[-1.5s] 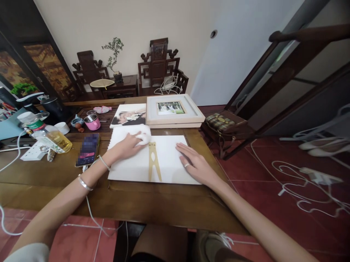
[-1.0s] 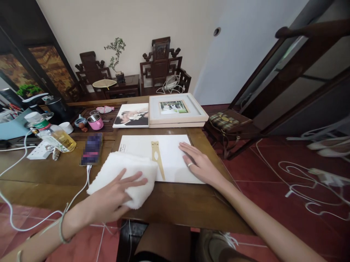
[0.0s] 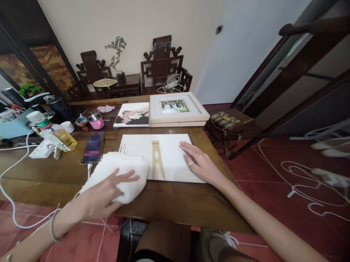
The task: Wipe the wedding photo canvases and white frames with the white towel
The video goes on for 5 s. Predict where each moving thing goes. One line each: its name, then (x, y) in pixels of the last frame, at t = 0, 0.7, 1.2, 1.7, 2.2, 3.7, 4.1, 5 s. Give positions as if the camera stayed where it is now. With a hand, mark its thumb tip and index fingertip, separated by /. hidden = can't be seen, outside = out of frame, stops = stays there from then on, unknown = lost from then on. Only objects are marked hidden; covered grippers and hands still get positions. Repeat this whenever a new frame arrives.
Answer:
white folded towel: (118, 178) (126, 163) (135, 139) (151, 163) (149, 147) (159, 149) (165, 164) (162, 172)
left hand: (119, 199)/(119, 208) (132, 181)/(130, 189) (151, 146)/(145, 152) (167, 184)/(167, 184) (167, 158)/(167, 157) (176, 162)/(175, 160) (182, 183)/(181, 179) (178, 193)/(177, 193)

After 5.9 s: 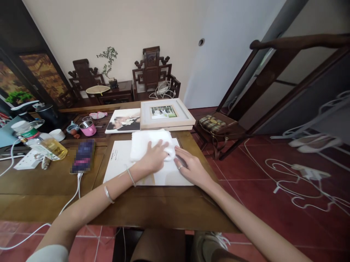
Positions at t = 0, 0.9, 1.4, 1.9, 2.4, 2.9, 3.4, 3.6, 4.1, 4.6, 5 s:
white folded towel: (153, 146) (152, 166) (146, 149) (151, 180) (138, 149) (141, 169) (128, 155) (125, 184) (120, 146) (114, 183) (116, 145)
left hand: (157, 159)/(165, 158) (169, 185)/(170, 179) (158, 163)/(161, 161) (167, 201)/(166, 196) (149, 163)/(152, 163) (153, 189)/(155, 189) (140, 170)/(143, 173) (132, 206)/(136, 211) (134, 158)/(132, 161) (119, 207)/(118, 218) (128, 156)/(123, 162)

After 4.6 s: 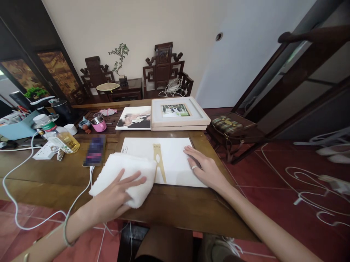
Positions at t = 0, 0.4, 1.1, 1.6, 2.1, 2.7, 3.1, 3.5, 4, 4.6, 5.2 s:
white folded towel: (124, 178) (126, 141) (127, 158) (131, 156) (133, 153) (141, 175) (142, 142) (154, 141) (163, 179) (160, 158) (164, 160)
left hand: (129, 201)/(128, 212) (139, 152)/(133, 158) (137, 175)/(134, 181) (141, 173)/(141, 178) (148, 167)/(146, 171) (155, 197)/(157, 199) (161, 150)/(160, 152) (174, 151)/(172, 150) (181, 203)/(178, 199) (177, 175)/(175, 173) (181, 178)/(178, 177)

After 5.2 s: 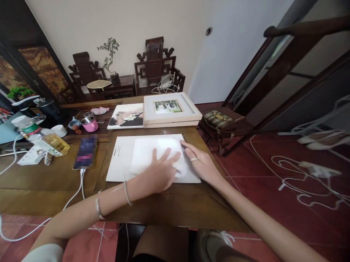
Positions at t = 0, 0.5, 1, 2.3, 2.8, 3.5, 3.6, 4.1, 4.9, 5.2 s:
white folded towel: (157, 158) (155, 181) (164, 139) (154, 154) (154, 151) (154, 164) (152, 150) (156, 176) (155, 184) (151, 154)
left hand: (174, 176)/(171, 175) (174, 207)/(171, 203) (174, 146)/(180, 148) (163, 171)/(168, 168) (168, 168)/(168, 165) (172, 182)/(171, 178) (168, 166)/(168, 164) (173, 196)/(170, 194) (172, 206)/(169, 202) (168, 171)/(166, 169)
right hand: (186, 149)/(179, 143) (180, 154)/(173, 146) (180, 156)/(171, 148) (184, 151)/(178, 145) (180, 156)/(175, 145) (181, 155)/(173, 145) (180, 155)/(173, 145) stops

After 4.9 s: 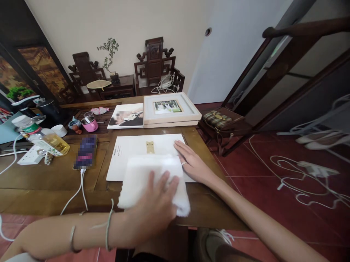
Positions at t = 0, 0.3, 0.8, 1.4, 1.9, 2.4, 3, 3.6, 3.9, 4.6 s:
white folded towel: (155, 183) (151, 153) (130, 145) (127, 151) (123, 164) (119, 147) (113, 175) (120, 139) (119, 145) (125, 149)
left hand: (172, 205)/(169, 201) (168, 170)/(166, 168) (147, 158)/(146, 159) (142, 167)/(142, 167) (136, 185)/(135, 188) (135, 159)/(133, 162) (121, 197)/(120, 206) (132, 144)/(124, 151) (133, 155)/(124, 161) (142, 162)/(139, 165)

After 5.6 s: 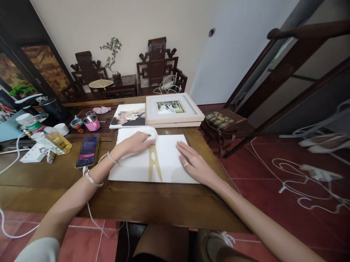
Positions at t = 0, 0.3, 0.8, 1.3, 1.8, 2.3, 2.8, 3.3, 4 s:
white folded towel: (136, 138) (145, 142) (148, 165) (149, 145) (153, 157) (155, 151) (155, 150) (169, 182) (160, 141)
left hand: (156, 140)/(148, 147) (164, 153)/(161, 154) (169, 184)/(164, 181) (169, 162)/(166, 159) (173, 173)/(169, 170) (174, 169)/(170, 166) (175, 167)/(172, 165) (193, 211)/(188, 206) (169, 151)/(173, 153)
right hand: (179, 156)/(173, 145) (179, 156)/(173, 145) (180, 156)/(173, 145) (179, 156)/(174, 145) (180, 156)/(174, 146) (180, 156)/(173, 145) (180, 156)/(174, 144) (185, 148)/(177, 143) (181, 156)/(172, 145)

